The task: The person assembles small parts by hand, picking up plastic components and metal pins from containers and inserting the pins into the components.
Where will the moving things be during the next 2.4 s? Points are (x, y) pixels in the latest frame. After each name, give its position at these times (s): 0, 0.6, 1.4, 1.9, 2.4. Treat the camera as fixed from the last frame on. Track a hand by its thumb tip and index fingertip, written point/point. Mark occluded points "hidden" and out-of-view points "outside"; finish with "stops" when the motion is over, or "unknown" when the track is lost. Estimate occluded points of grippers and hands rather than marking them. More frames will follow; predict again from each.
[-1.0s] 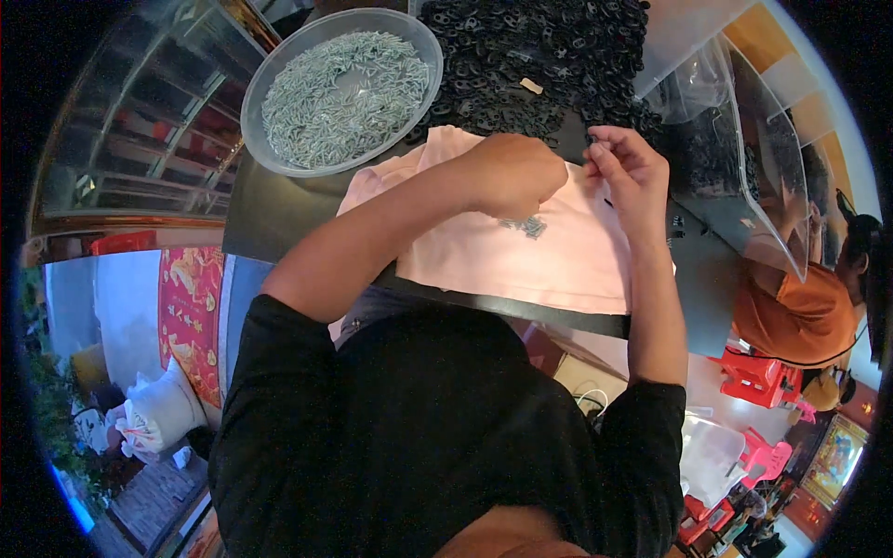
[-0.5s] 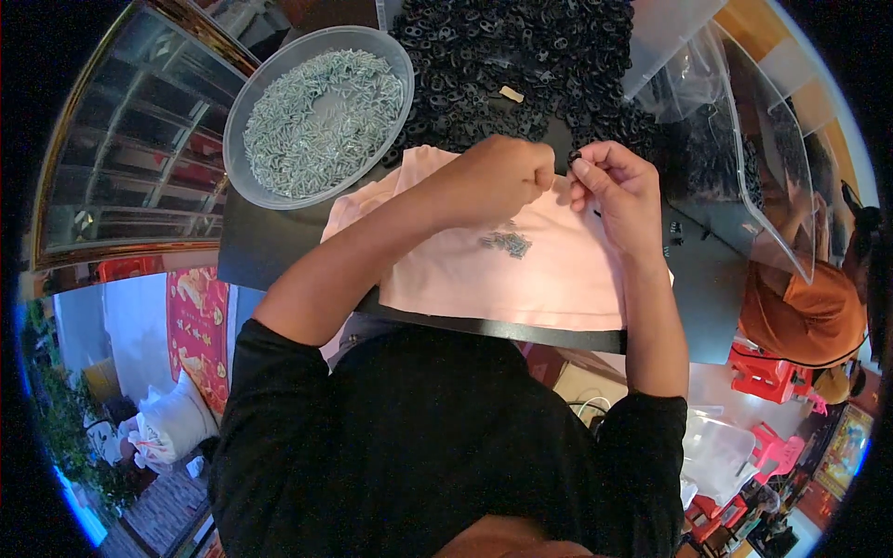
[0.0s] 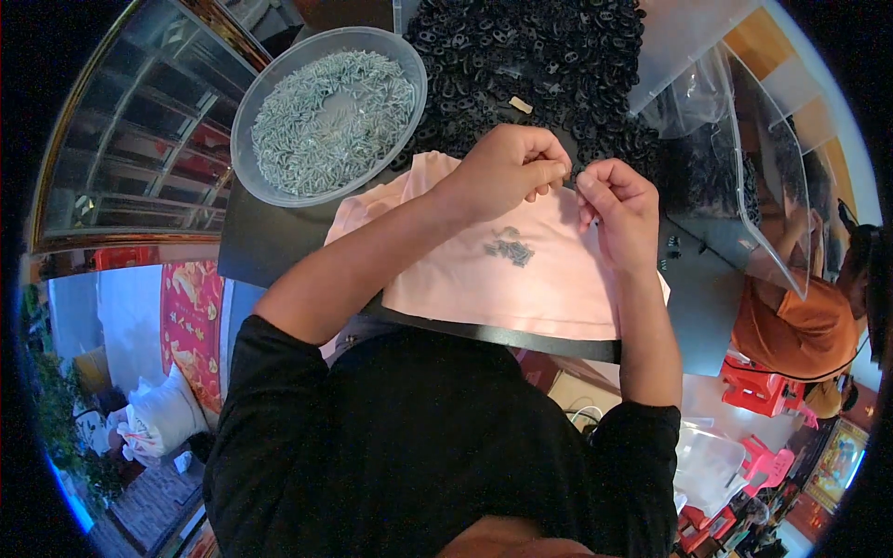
black plastic component: (579, 179) (570, 176) (587, 156) (592, 149) (614, 149)
small metal pin: (569, 177) (569, 169) (582, 155) (587, 151) (609, 151)
black plastic component: hidden hidden hidden (563, 54) (568, 126)
left hand: (560, 172)/(563, 175) (562, 166)/(559, 165) (546, 74)/(545, 68) (566, 59)/(551, 48) (565, 134)/(574, 119)
right hand: (583, 175)/(581, 181) (576, 174)/(579, 184) (598, 160)/(595, 146) (602, 155)/(598, 140) (623, 154)/(619, 134)

